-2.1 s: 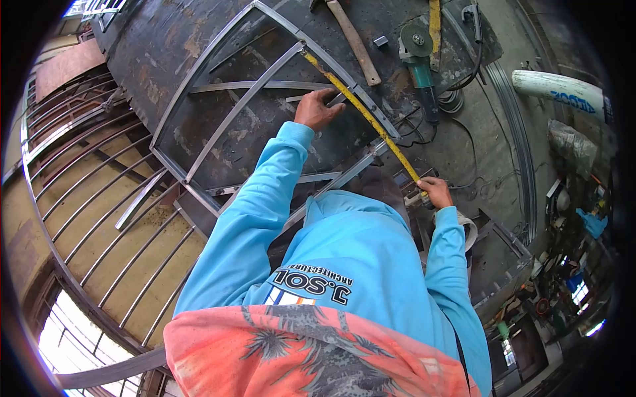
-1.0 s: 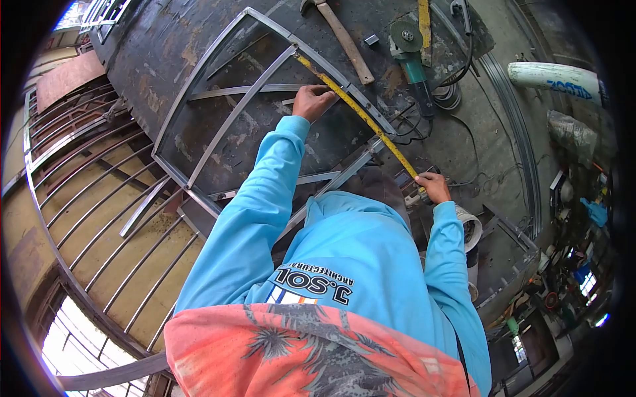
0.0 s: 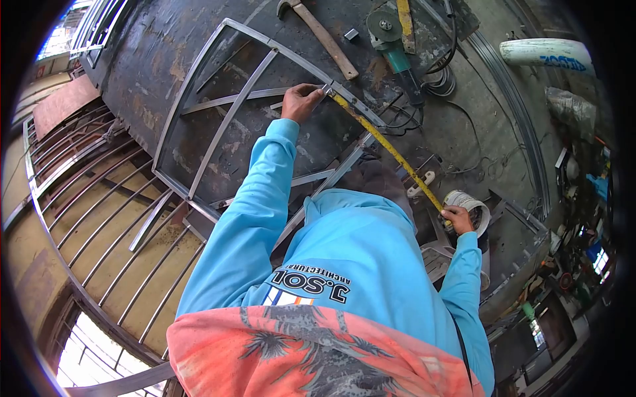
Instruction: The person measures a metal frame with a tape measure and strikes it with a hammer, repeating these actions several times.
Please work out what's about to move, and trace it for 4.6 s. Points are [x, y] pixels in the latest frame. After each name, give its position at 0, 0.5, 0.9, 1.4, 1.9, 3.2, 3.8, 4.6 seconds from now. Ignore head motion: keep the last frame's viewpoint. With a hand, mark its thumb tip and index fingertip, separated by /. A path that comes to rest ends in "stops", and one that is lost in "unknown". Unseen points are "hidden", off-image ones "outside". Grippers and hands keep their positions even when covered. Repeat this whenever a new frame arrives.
yellow tape measure: [447, 221] [444, 216] [443, 216] [449, 212] [402, 114] [366, 84] stops
claw hammer with wooden handle: [320, 35] [320, 35] [320, 35] [320, 35] [320, 35] [321, 29] [399, 108] [386, 95]
left hand: [322, 91]/[318, 89] [326, 93]/[321, 89] [327, 93]/[321, 90] [322, 97]/[312, 92] [318, 117]/[321, 89] [312, 111]/[323, 81] stops
right hand: [441, 212]/[442, 211] [439, 207]/[439, 206] [438, 206]/[438, 206] [444, 202]/[442, 202] [391, 116]/[398, 95] [309, 25]/[315, 13] [401, 112]/[382, 107] [372, 100]/[371, 98]

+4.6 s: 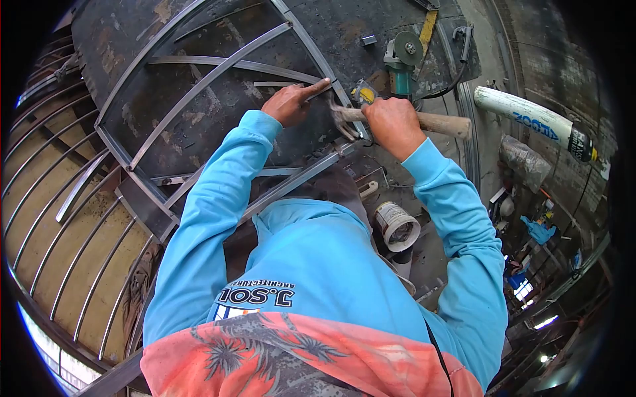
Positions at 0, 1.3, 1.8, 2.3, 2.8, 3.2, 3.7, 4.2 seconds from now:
yellow tape measure: [365, 94] [365, 94] [365, 94] [365, 94] [365, 94] [365, 94] [382, 110] [381, 186]
claw hammer with wooden handle: [396, 119] [373, 157] [370, 155] [371, 169] [360, 66] [352, 31] [354, 37] [354, 37]
left hand: [302, 104]/[329, 80] [330, 80]/[317, 86] [328, 72]/[314, 83] [329, 81]/[313, 86] [262, 98]/[256, 93] [248, 157]/[234, 145] [320, 143]/[311, 129] [380, 172]/[375, 168]
right hand: [376, 116]/[374, 114] [372, 140]/[365, 150] [367, 130]/[359, 141] [366, 158]/[363, 163] [359, 73]/[364, 67] [362, 54]/[350, 43] [379, 115]/[377, 90] [376, 202]/[380, 166]

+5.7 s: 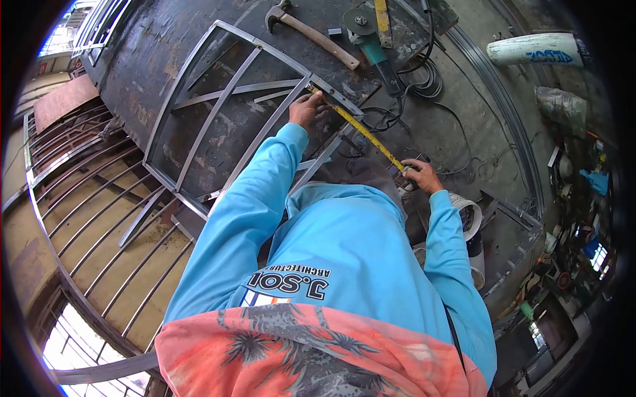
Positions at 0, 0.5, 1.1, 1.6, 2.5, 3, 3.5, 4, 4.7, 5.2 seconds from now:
yellow tape measure: [409, 176] [408, 176] [409, 173] [411, 175] [409, 175] [410, 174] [380, 136] [371, 130] [367, 128] [384, 128]
left hand: [321, 92]/[321, 93] [322, 94]/[323, 96] [314, 122]/[315, 124] [312, 118]/[314, 120] [312, 118]/[314, 121] [313, 115]/[315, 116] [279, 63]/[279, 68] [278, 66]/[276, 67] [277, 66]/[275, 66] [279, 66]/[281, 67]
right hand: [405, 173]/[403, 163] [405, 172]/[401, 163] [407, 169]/[402, 160] [409, 168]/[402, 162] [409, 167]/[400, 164] [411, 168]/[402, 163] [372, 131]/[371, 125] [363, 126]/[363, 118] [359, 124]/[359, 115] [377, 125]/[376, 118]

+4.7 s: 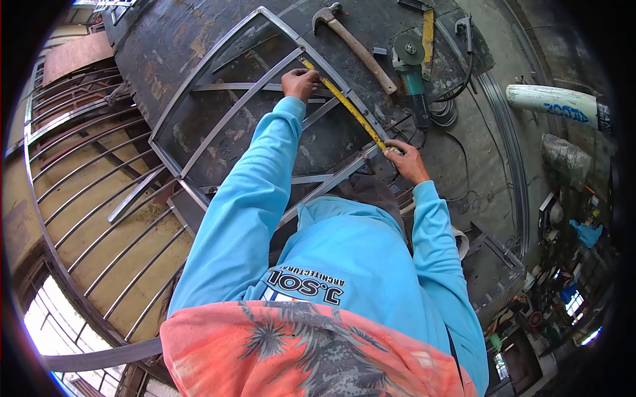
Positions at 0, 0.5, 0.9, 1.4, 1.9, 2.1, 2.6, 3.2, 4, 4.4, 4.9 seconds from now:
yellow tape measure: [392, 156] [407, 160] [405, 139] [376, 103] stops
claw hammer with wooden handle: [357, 48] [357, 48] [357, 48] [357, 48] [357, 43] [358, 33] [362, 48] [370, 47] [373, 47] [372, 61] [369, 63]
left hand: [317, 72]/[314, 72] [323, 76]/[323, 76] [310, 130]/[297, 118] [302, 137]/[295, 127] [313, 126]/[305, 120] [315, 125]/[307, 120] [315, 124]/[307, 119] [316, 123]/[307, 120] [316, 125]/[307, 121] [315, 126]/[305, 120] [319, 123]/[308, 118]
right hand: [386, 151]/[387, 141] [403, 156]/[402, 149] [404, 135]/[408, 126] [369, 104]/[380, 92] [343, 39]/[342, 21] [337, 30]/[339, 16] [329, 63]/[313, 59] [333, 63]/[321, 60] [344, 41]/[344, 30] [346, 52]/[351, 43] [361, 64]/[363, 46]

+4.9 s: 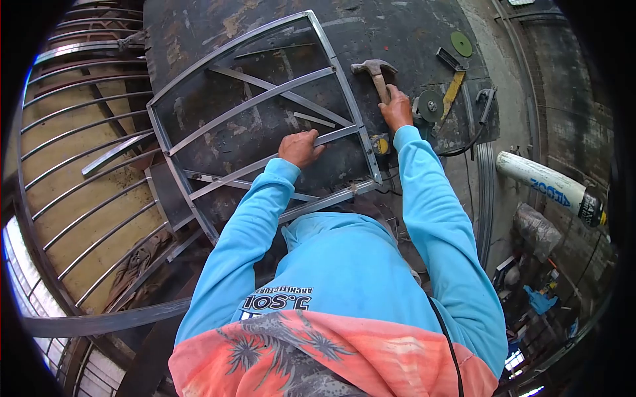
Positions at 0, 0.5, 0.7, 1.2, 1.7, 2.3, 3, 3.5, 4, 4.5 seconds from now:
yellow tape measure: [381, 146] [380, 143] [379, 143] [382, 182] [382, 213] [395, 244] [385, 240] [386, 237] [386, 237] [387, 223]
left hand: [324, 146]/[314, 138] [325, 146]/[314, 137] [324, 148]/[315, 139] [371, 174]/[376, 173] [386, 211]/[383, 206] [364, 142]/[358, 141] [348, 151]/[344, 149] [345, 137]/[349, 122] [346, 139]/[351, 123] [348, 119]/[345, 116]
right hand: [382, 103]/[390, 86] [380, 149]/[378, 135] [385, 151]/[379, 133] [393, 203]/[391, 173] [386, 228]/[387, 201] [392, 239]/[391, 234] [386, 231]/[385, 231] [385, 230]/[384, 230] [383, 230]/[383, 230] [382, 214]/[382, 214]

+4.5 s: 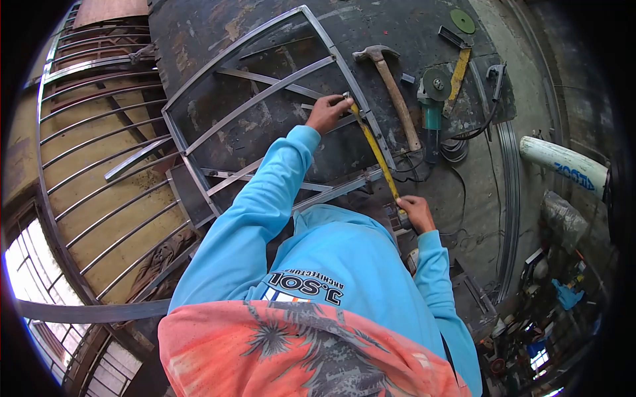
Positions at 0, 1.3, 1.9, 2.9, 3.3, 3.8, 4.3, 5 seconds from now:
yellow tape measure: [402, 210] [411, 235] [406, 234] [408, 220] [406, 214] [402, 214] [401, 213] [410, 223]
left hand: [351, 104]/[350, 102] [361, 120]/[356, 112] [364, 119]/[353, 115] [355, 98]/[352, 102] [340, 76]/[340, 80] [336, 71]/[335, 74] [336, 71]/[335, 74] [338, 90]/[338, 92]
right hand: [398, 200]/[398, 201] [409, 225]/[409, 223] [404, 225]/[403, 225] [405, 210]/[404, 210] [402, 205]/[402, 206] [397, 205]/[397, 205] [396, 205]/[396, 206] [406, 212]/[405, 214]

